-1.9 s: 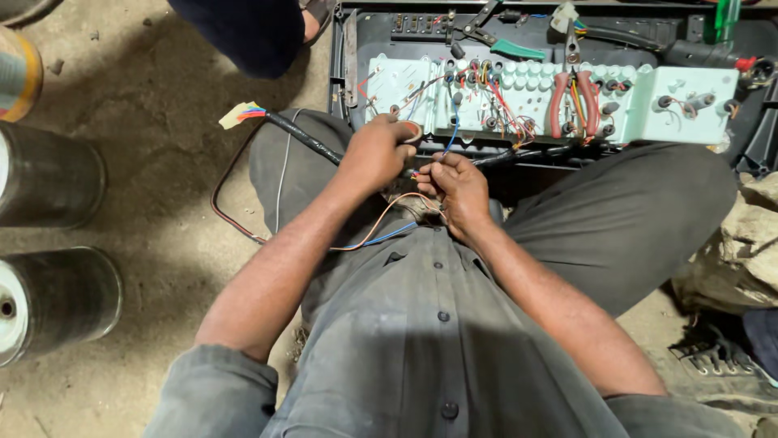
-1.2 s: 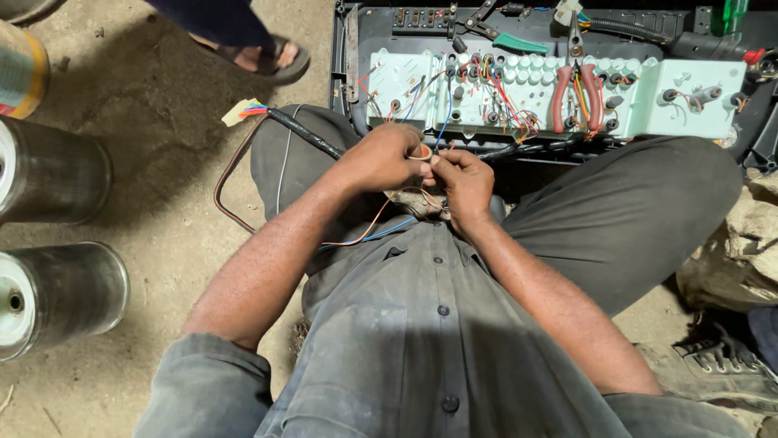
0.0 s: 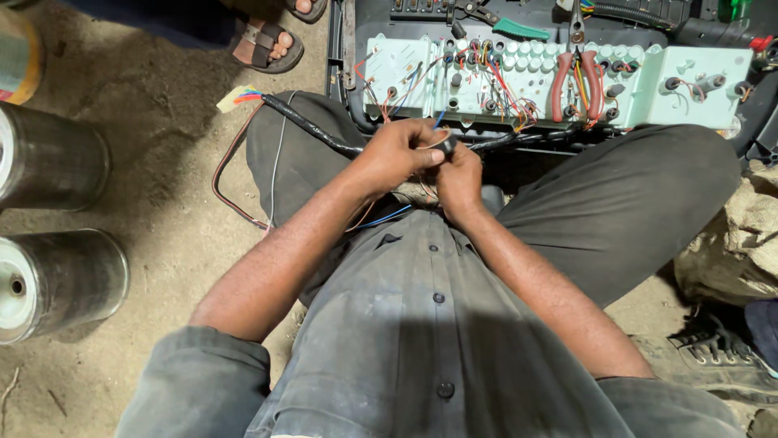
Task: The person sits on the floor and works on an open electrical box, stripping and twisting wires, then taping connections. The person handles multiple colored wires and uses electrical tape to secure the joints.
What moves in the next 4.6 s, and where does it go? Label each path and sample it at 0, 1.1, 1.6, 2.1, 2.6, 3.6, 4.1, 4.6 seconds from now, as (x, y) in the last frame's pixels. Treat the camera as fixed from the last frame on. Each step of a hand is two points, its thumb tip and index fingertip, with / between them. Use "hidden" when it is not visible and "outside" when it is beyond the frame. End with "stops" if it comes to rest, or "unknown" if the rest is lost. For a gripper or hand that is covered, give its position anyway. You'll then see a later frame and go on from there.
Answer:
electrical tape roll: (441, 142) (451, 142) (444, 122) (442, 120) (440, 117) (445, 134) (434, 118) (425, 113)
left hand: (445, 156)/(443, 148) (445, 154)/(436, 129) (449, 127)/(425, 120) (418, 126)/(399, 128) (456, 125)/(423, 101) (456, 144)/(442, 118) (440, 135)/(431, 115) (434, 136)/(424, 119)
right hand: (429, 153)/(423, 144) (434, 152)/(432, 145) (426, 146)/(422, 149) (427, 136)/(424, 142) (432, 143)/(428, 148) (436, 141)/(430, 140) (434, 143)/(428, 141) (445, 102)/(444, 112)

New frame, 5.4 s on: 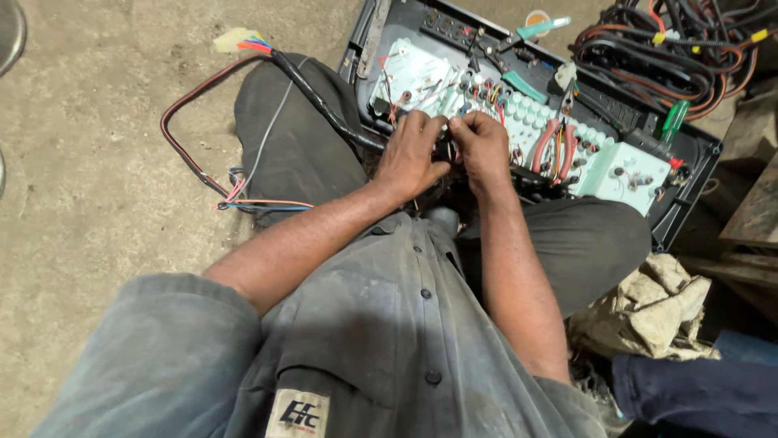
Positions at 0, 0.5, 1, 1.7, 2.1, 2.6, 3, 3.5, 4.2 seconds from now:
electrical tape roll: (442, 141) (430, 140) (426, 138) (421, 135) (430, 149) (430, 157) (453, 236) (373, 161) hidden
left hand: (442, 167)/(440, 122) (427, 166)/(428, 147) (441, 162)/(442, 137) (435, 162)/(423, 142) (433, 170)/(423, 139) (431, 170)/(425, 143) (446, 244)/(462, 224) (399, 175)/(385, 153) (407, 431)/(457, 329)
right hand: (451, 120)/(454, 133) (453, 115)/(454, 128) (449, 115)/(452, 125) (440, 135)/(438, 134) (438, 133)/(433, 142) (440, 136)/(436, 145) (441, 127)/(434, 141) (436, 143)/(434, 152) (437, 144)/(439, 139)

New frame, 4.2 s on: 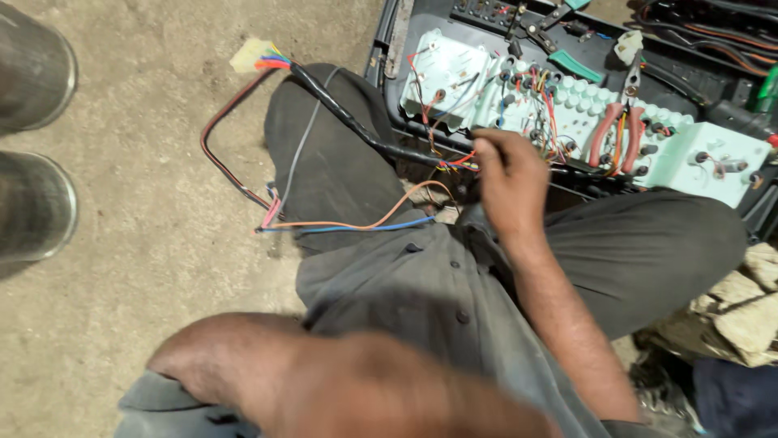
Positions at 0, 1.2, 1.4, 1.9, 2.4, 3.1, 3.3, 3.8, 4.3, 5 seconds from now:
electrical tape roll: hidden (417, 120) (422, 136) (431, 146) (429, 137) (450, 140) (456, 140) (442, 144) (430, 148) (446, 133)
black taped wiring harness with connector: (362, 131) (330, 109) (339, 113) (342, 117) (340, 115) (347, 119) (347, 117) (354, 126) (345, 120) (352, 122)
left hand: outside/(509, 409) (442, 147)/(431, 111) (426, 162)/(428, 138) (433, 166)/(430, 149) (432, 155)/(429, 138) (447, 148)/(443, 157) (454, 147)/(447, 157) (485, 140)/(451, 133) (434, 135)/(422, 136) (451, 143)/(436, 124)
right hand: (476, 147)/(478, 139) (441, 160)/(436, 153) (443, 161)/(444, 145) (445, 157)/(439, 158) (448, 157)/(442, 147) (450, 152)/(447, 151) (447, 154)/(445, 153) (441, 157)/(437, 161) (446, 153)/(446, 157) (449, 156)/(442, 158)

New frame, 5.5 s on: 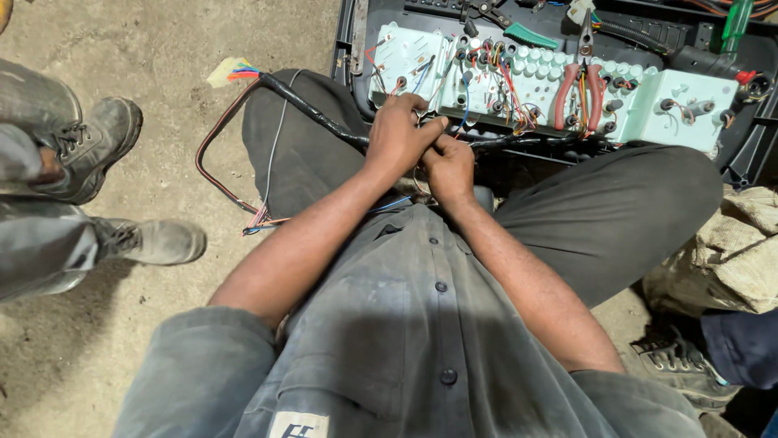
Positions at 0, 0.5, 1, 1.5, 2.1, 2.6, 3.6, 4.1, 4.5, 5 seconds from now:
electrical tape roll: (425, 123) (442, 129) (440, 126) (439, 124) (407, 137) (437, 119) (419, 134) (414, 132) (424, 122) (421, 136)
left hand: (441, 118)/(418, 103) (435, 123)/(434, 114) (428, 117)/(413, 116) (432, 95)/(418, 103) (423, 110)/(405, 110) (431, 111)/(428, 115) (432, 106)/(417, 107) (428, 107)/(419, 103) (428, 105)/(418, 107) (423, 121)/(422, 113)
right hand: (421, 143)/(419, 152) (428, 142)/(422, 139) (425, 136)/(424, 135) (440, 123)/(441, 114) (410, 141)/(425, 120) (433, 128)/(439, 113) (421, 136)/(435, 119) (426, 132)/(439, 102) (441, 108)/(444, 101) (423, 118)/(423, 124)

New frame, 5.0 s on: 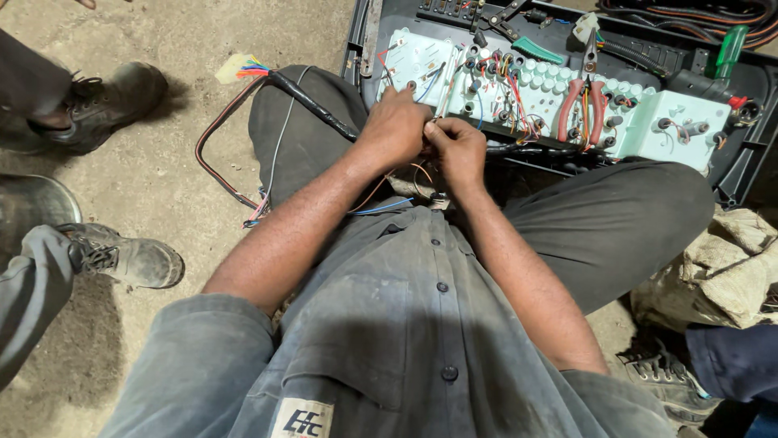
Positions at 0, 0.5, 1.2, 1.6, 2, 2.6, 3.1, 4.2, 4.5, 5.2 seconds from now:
electrical tape roll: (425, 141) (421, 155) (426, 54) stops
black taped wiring harness with connector: (329, 118) (325, 115) (386, 145) (379, 147) (343, 133) (333, 130) (337, 132) (356, 140) (349, 137) (349, 137)
long multicolored wire bundle: (257, 211) (257, 211) (257, 211) (257, 211) (257, 211) (257, 211) (257, 211) (257, 211) (257, 211) (256, 234)
left hand: (427, 127)/(427, 119) (421, 135)/(424, 129) (414, 63)/(404, 53) (373, 157)/(380, 146) (415, 151)/(421, 146) (420, 147)/(406, 154) (425, 131)/(408, 133) (328, 225)/(325, 199) (362, 231)/(363, 220) (320, 230)/(318, 237)
right hand: (427, 124)/(427, 130) (432, 107)/(430, 119) (465, 160)/(466, 147) (442, 163)/(443, 160) (435, 145)/(441, 137) (434, 152)/(439, 130) (439, 150)/(436, 157) (447, 165)/(444, 166) (471, 153)/(483, 139) (448, 198)/(445, 195)

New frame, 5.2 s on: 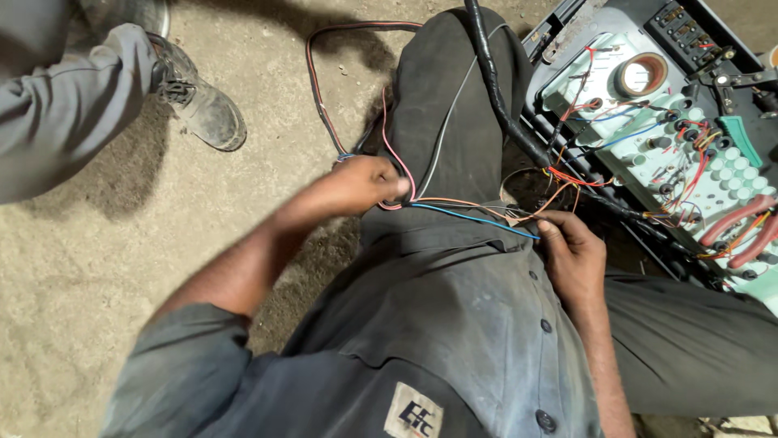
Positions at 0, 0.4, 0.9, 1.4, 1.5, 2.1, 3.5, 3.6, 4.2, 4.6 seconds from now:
long multicolored wire bundle: (353, 159) (383, 177) (416, 190) (383, 99) (402, 89) (371, 81) (337, 94) (334, 97) (333, 121) (333, 109)
left hand: (405, 184)/(395, 187) (390, 147)/(390, 138) (383, 131)/(415, 133) (543, 277)/(527, 267) (545, 275)/(519, 271) (424, 126)/(417, 107) (534, 186)/(544, 185) (538, 185)/(546, 184) (549, 208)/(549, 191) (522, 120)/(520, 116)
right hand: (541, 223)/(538, 217) (523, 230)/(520, 217) (545, 215)/(538, 207) (581, 221)/(546, 199) (572, 213)/(556, 194) (600, 227)/(588, 217) (604, 67)/(610, 66) (616, 67)/(615, 68) (606, 71)/(610, 87) (623, 64)/(628, 72)

